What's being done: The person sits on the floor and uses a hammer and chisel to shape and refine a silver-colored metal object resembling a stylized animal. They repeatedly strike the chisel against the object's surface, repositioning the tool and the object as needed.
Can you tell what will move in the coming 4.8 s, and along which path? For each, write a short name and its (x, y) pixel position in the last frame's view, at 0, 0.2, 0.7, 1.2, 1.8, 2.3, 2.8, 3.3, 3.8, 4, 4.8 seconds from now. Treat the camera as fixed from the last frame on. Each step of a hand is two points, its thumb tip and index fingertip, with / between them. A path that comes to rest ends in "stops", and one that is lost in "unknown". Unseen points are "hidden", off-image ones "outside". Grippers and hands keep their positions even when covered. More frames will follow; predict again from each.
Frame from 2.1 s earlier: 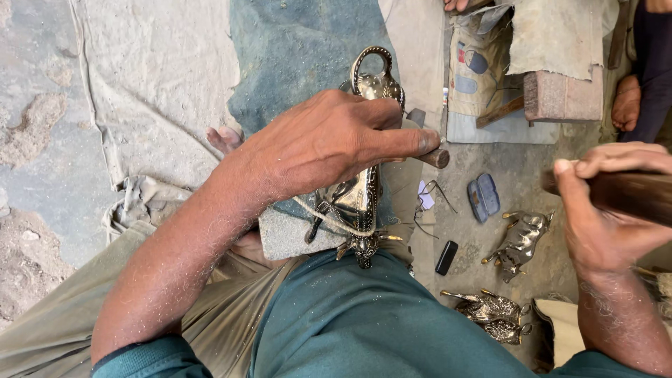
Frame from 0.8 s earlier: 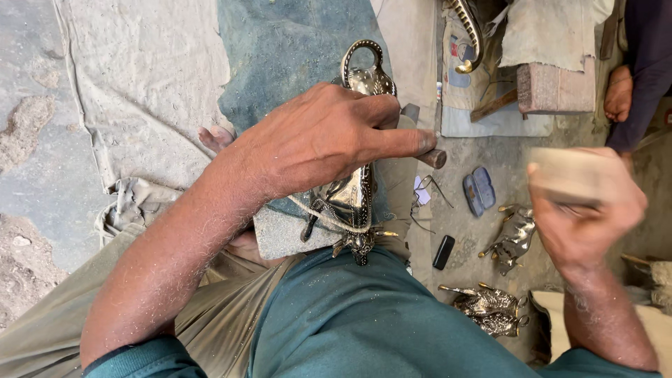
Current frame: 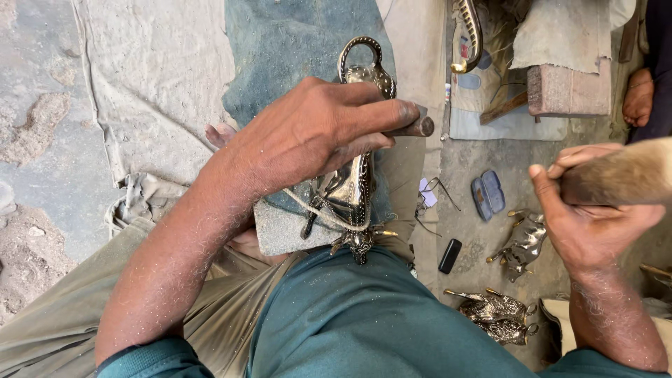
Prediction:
small metal chisel: (407, 129) (406, 147) (207, 71) (271, 143) (339, 115) (334, 124) (350, 120) (352, 122) (350, 125) (361, 124) (353, 132)
wooden mallet stick: (620, 176) (623, 189) (559, 208) (442, 196) (434, 84) (350, 25) (356, 30) (417, 25) (361, 33) (393, 24) (459, 59)
left hand: (391, 147)/(411, 116) (386, 155)/(410, 128) (247, 83)/(225, 61) (289, 157)/(273, 136) (351, 135)/(347, 101) (346, 139)/(340, 119) (355, 140)/(354, 115) (357, 144)/(355, 119) (359, 151)/(353, 116) (362, 151)/(362, 106) (360, 157)/(353, 117)
right hand: (545, 175)/(569, 173) (564, 169)/(598, 167) (475, 194)/(501, 189) (394, 205)/(402, 201) (447, 161)/(454, 142) (509, 115)/(515, 75) (505, 116)/(519, 79) (484, 115)/(492, 69) (498, 117)/(509, 83) (497, 97)/(525, 61) (490, 115)/(504, 73)

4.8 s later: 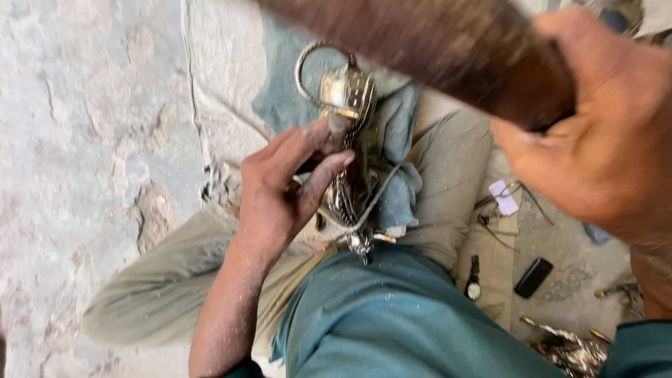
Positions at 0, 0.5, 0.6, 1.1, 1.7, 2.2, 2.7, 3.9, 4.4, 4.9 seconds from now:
small metal chisel: (337, 133) (337, 133) (339, 134) (360, 136) (310, 109) (357, 115) (359, 127) (368, 139) (368, 143) (370, 144)
wooden mallet stick: (441, 47) (495, 45) (361, 88) (598, 54) (635, 57) outside (526, 77) outside outside outside
left hand: (348, 158)/(334, 119) (348, 160)/(331, 126) (350, 158)/(332, 129) (358, 163)/(357, 132) (339, 140)/(328, 104) (357, 154)/(357, 99) (358, 160)/(361, 108) (356, 167)/(378, 117) (352, 165)/(374, 122) (353, 165)/(380, 122)
right hand: (494, 111)/(495, 59) (459, 97)/(445, 45) (474, 108)/(449, 56) (539, 133)/(540, 102) (545, 159)/(563, 138) (563, 168)/(596, 134) (588, 116)/(592, 67) (655, 152)/(654, 119) (633, 170)/outside (647, 164)/(668, 145)

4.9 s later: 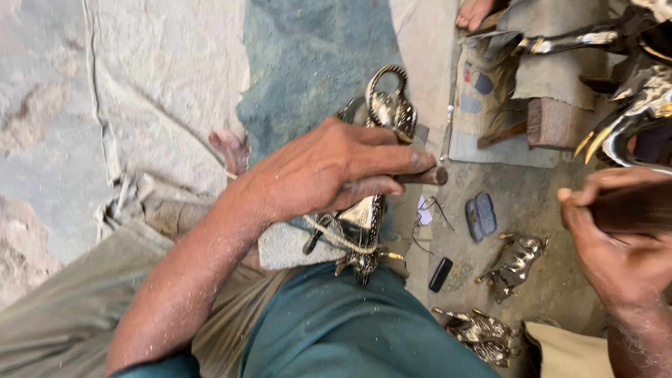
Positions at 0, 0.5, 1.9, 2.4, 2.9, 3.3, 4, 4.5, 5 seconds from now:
small metal chisel: (420, 176) (418, 178) (413, 154) (413, 161) (420, 165) (419, 170) (421, 171) stops
wooden mallet stick: (633, 208) (644, 195) (580, 147) (517, 169) (548, 165) (639, 203) (567, 173) (535, 176) (652, 208)
left hand: (401, 194)/(430, 158) (403, 194)/(427, 161) (404, 177)/(419, 136) (406, 182)/(424, 139) (410, 185)/(431, 148) (409, 186)/(429, 152) (409, 188)/(433, 156) stops
right hand: (567, 198)/(580, 187) (571, 195)/(605, 176) (575, 193)/(589, 161) (572, 193)/(585, 170) (564, 190)/(580, 175) (573, 193)/(592, 182) (588, 205)/(602, 197) (584, 197)/(608, 180) (600, 204)/(604, 195)

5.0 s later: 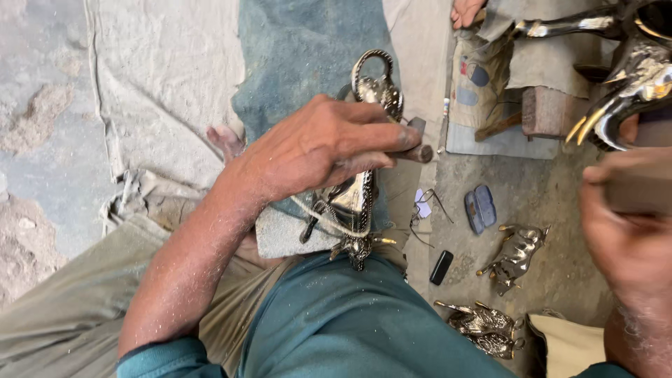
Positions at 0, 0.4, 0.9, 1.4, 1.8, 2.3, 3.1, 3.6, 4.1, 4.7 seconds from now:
small metal chisel: (407, 153) (413, 154) (414, 145) (400, 120) (403, 130) (412, 120) (402, 135) (393, 128) (403, 141) (294, 208)
wooden mallet stick: (638, 184) (541, 164) (619, 210) (613, 101) (551, 105) (601, 141) (591, 108) (581, 144) (479, 116) (403, 239)
left hand: (397, 167)/(419, 137) (396, 167)/(421, 137) (403, 162)/(419, 126) (395, 149)/(403, 106) (395, 153)/(406, 117) (403, 145)/(420, 108) (394, 160)/(405, 124) (388, 160)/(399, 120) (393, 167)/(404, 130) (293, 232)/(288, 186)
right hand: (588, 183)/(591, 173) (582, 186)/(596, 172) (580, 186)/(620, 176) (560, 141)/(580, 115) (540, 146)/(549, 134) (549, 147)/(570, 130) (529, 146)/(544, 128) (544, 135)/(569, 128) (523, 156)/(522, 132) (401, 224)/(404, 202)

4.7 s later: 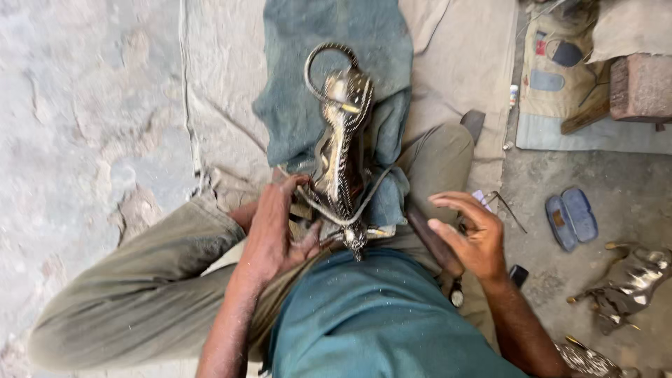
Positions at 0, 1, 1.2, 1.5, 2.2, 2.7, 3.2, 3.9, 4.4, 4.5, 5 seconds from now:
shiny metal bull figurine: (343, 152) (414, 137) (406, 119) (433, 128) (401, 94) (339, 127) (353, 133) (358, 133) (361, 128) (359, 129) (347, 160)
small metal chisel: (307, 200) hidden hidden hidden (338, 286) (349, 279) (321, 258) (289, 125) (302, 217) (305, 233) (315, 303)
thin pale rope loop: (342, 222) (375, 238) (362, 213) (324, 200) (352, 262) (366, 271) (343, 249) (339, 152) (343, 215) stops
blue-green cloth: (310, 94) (310, 94) (310, 94) (310, 94) (310, 94) (310, 94) (310, 94) (310, 94) (309, 104) (308, 110) (340, 79)
left hand: (308, 222)/(298, 179) (347, 263)/(356, 248) (358, 247)/(363, 228) (340, 220)/(344, 218) (348, 273)/(362, 252) (357, 281)/(358, 258) (350, 240)/(321, 229) (282, 138)/(282, 127) (310, 227)/(314, 207) (309, 229)/(313, 205) (316, 295)/(322, 265)
right hand: (432, 223)/(435, 199) (398, 167)/(400, 136) (381, 165)/(398, 125) (405, 164)/(430, 134) (404, 128)/(395, 98) (340, 132)/(336, 111) (354, 134)/(353, 122) (364, 131)/(356, 121) (360, 131)/(354, 119) (363, 129)/(354, 119) (350, 176)/(346, 160)

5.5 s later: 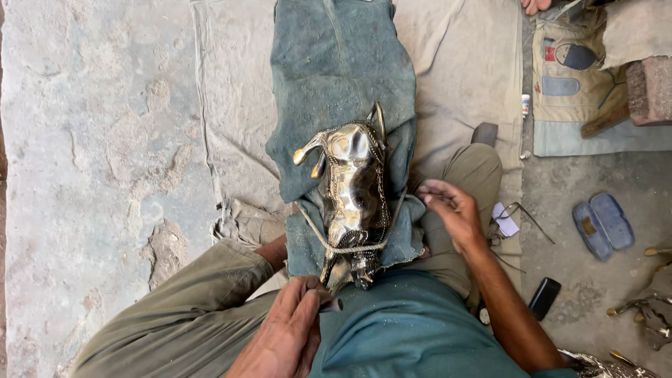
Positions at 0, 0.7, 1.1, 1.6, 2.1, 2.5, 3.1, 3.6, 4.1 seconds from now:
small metal chisel: (330, 306) (348, 183) (381, 189) (409, 201) (365, 178) (343, 187) (366, 181) (411, 208) (339, 185)
wooden mallet stick: hidden (458, 176) (501, 159) (567, 194) (512, 101) (361, 122) (429, 151) (567, 206) (556, 147)
left hand: (318, 331)/(329, 296) (353, 205)/(354, 179) (375, 206)/(393, 172) (382, 212)/(414, 190) (365, 201)/(367, 169) (357, 200)/(338, 183) (367, 201)/(365, 173) (364, 206)/(409, 196) (355, 199)/(339, 184)
right hand: (423, 195)/(419, 175) (444, 181)/(454, 151) (462, 210)/(476, 195) (475, 219)/(486, 206) (468, 168)/(478, 157) (449, 139)/(445, 106) (479, 167)/(485, 144) (487, 223)/(506, 210) (515, 166)/(533, 124)

